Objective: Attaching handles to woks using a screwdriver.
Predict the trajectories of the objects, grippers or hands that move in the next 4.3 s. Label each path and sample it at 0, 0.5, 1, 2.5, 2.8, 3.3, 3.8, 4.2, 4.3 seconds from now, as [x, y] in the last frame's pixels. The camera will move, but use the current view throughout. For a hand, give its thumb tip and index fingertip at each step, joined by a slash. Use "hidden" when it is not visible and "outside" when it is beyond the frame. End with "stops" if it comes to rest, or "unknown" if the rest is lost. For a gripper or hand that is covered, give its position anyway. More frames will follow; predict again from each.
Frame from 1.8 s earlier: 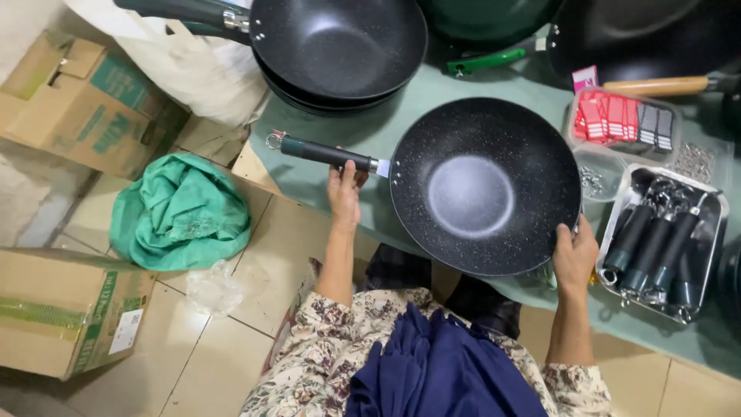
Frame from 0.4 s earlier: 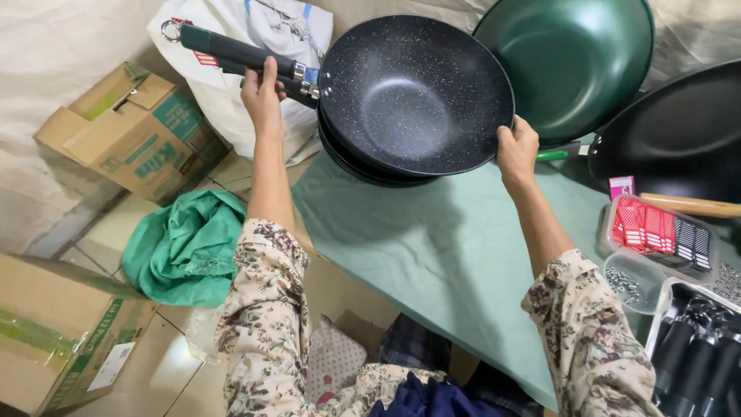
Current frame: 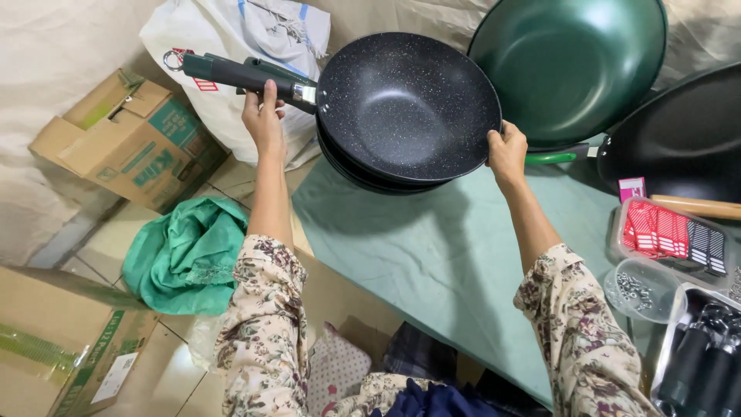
left hand: [271, 81]/[262, 77] [271, 90]/[264, 88] [273, 92]/[255, 89] outside outside outside outside outside outside
right hand: [492, 132]/[492, 125] [486, 133]/[490, 124] [483, 138]/[486, 130] outside outside outside outside outside outside

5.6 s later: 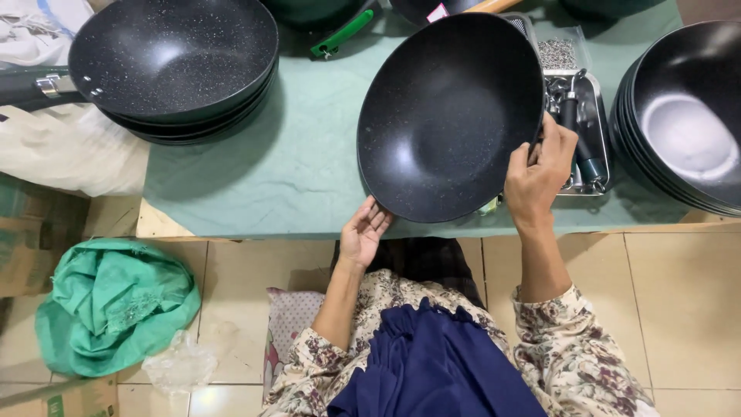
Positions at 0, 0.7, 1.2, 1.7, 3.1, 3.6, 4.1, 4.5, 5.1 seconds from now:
green wok with black interior, no handle: [450, 118] [350, 114] [331, 169] [353, 163] [371, 109] [371, 108] stops
small green patterned cloth: [491, 206] [491, 206] [491, 206] [491, 206] [491, 206] [491, 206] [455, 133] [443, 143] [390, 168]
left hand: [368, 210]/[375, 194] [422, 203]/[423, 192] [402, 212]/[400, 191] [361, 232]/[359, 206] [345, 184]/[346, 176] [355, 183]/[355, 179] [357, 184]/[354, 177] [354, 179]/[351, 171] [355, 176]/[353, 168]
right hand: [527, 147]/[543, 112] [353, 154]/[320, 139] [284, 247]/[281, 243] [454, 159]/[449, 146] [431, 159]/[427, 164] [433, 155]/[431, 158] [465, 187]/[476, 165] [463, 192]/[462, 167] [419, 197]/[407, 185]

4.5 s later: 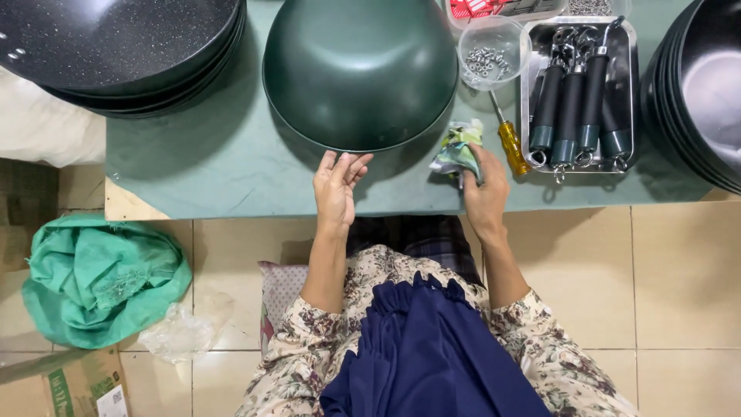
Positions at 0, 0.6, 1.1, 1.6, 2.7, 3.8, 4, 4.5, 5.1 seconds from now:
small green patterned cloth: [459, 151] [394, 172] [394, 170] [383, 178] [394, 173] stops
black and green handle with metal bracket: [594, 95] [594, 95] [594, 95] [594, 95] [594, 95] [594, 100] [586, 115] [408, 79] [377, 76]
left hand: [346, 155]/[343, 144] [347, 152]/[345, 141] [350, 158]/[347, 147] [349, 161]/[348, 153] [380, 191]/[370, 167] [543, 167]/[560, 150] [545, 166]/[561, 145] [414, 112]/[411, 84] [375, 69]/[373, 51]
right hand: [470, 170]/[471, 142] [420, 175]/[407, 162] [392, 172]/[404, 151] [385, 170]/[389, 153] [397, 173]/[395, 162] [573, 154]/[587, 135] [582, 168]/[598, 150] [454, 127]/[449, 108] [402, 112]/[401, 90]

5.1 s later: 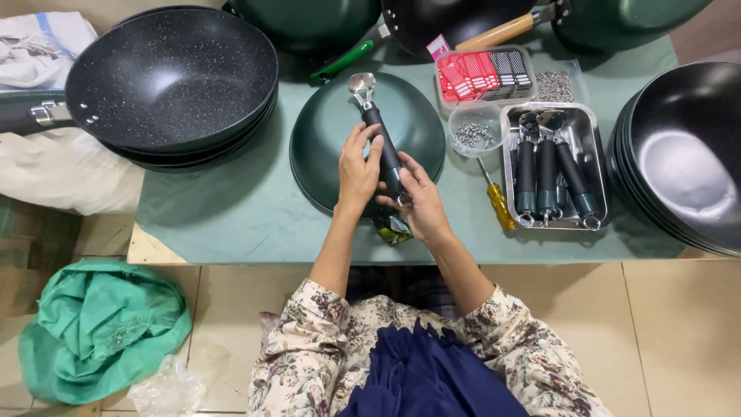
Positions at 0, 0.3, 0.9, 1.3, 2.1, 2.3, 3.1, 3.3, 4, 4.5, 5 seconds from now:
left hand: [381, 138]/[379, 125] [386, 135]/[381, 119] [413, 120]/[411, 103] [416, 119]/[414, 104] [461, 119]/[458, 122] [464, 117]/[460, 118] [457, 115]/[454, 110] [457, 116]/[454, 111] [450, 106]/[449, 105] [442, 101]/[439, 104] [394, 137]/[370, 107]
right hand: [402, 172]/[402, 155] [389, 172]/[397, 149] [420, 150]/[418, 138] [418, 145]/[414, 137] [476, 133]/[471, 130] [473, 125]/[472, 128] [470, 125]/[464, 128] [468, 122]/[466, 128] [467, 132]/[468, 130] [445, 87]/[440, 91] [422, 123]/[410, 126]

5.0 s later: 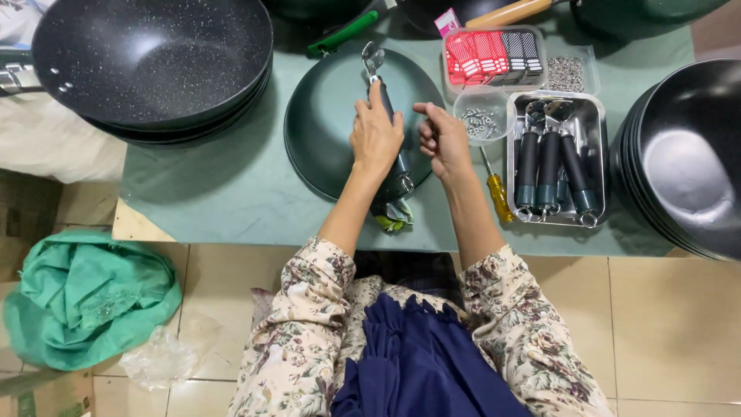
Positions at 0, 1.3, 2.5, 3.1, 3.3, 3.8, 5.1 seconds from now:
green wok with black interior, no handle: [365, 127] [365, 127] [365, 147] [367, 151] stops
black and green handle with metal bracket: [387, 118] [427, 273] [415, 279] [418, 285] stops
left hand: [399, 116]/[375, 82] [362, 207]/[360, 203] [365, 201]/[383, 210] [388, 209]/[389, 203] stops
right hand: [429, 103]/[416, 105] [436, 301]/[425, 287] [418, 321]/[404, 288] [419, 323]/[407, 276] stops

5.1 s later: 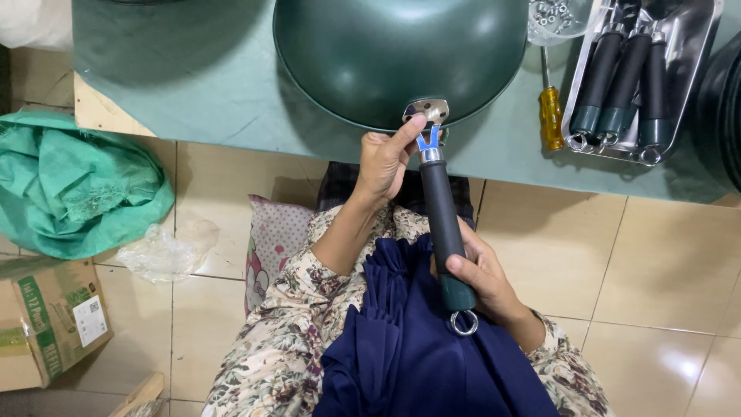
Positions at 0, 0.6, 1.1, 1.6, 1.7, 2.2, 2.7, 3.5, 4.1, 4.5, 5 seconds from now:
green wok with black interior, no handle: [401, 41] [402, 41] [402, 41] [402, 39] [402, 39] [403, 40] [402, 40] [405, 32] [404, 29] [404, 26] [401, 14]
small metal screws and nuts: hidden hidden hidden hidden hidden hidden [486, 167] [470, 146] hidden hidden hidden
right hand: [448, 257]/[437, 206] [449, 257]/[439, 205] [450, 257]/[439, 203] [445, 255]/[433, 209] [443, 256]/[428, 218] [472, 229]/[433, 210] [497, 172]/[489, 140] [483, 137]/[468, 133] [455, 133]/[450, 126] [442, 117]/[449, 121] [425, 97]/[423, 86]

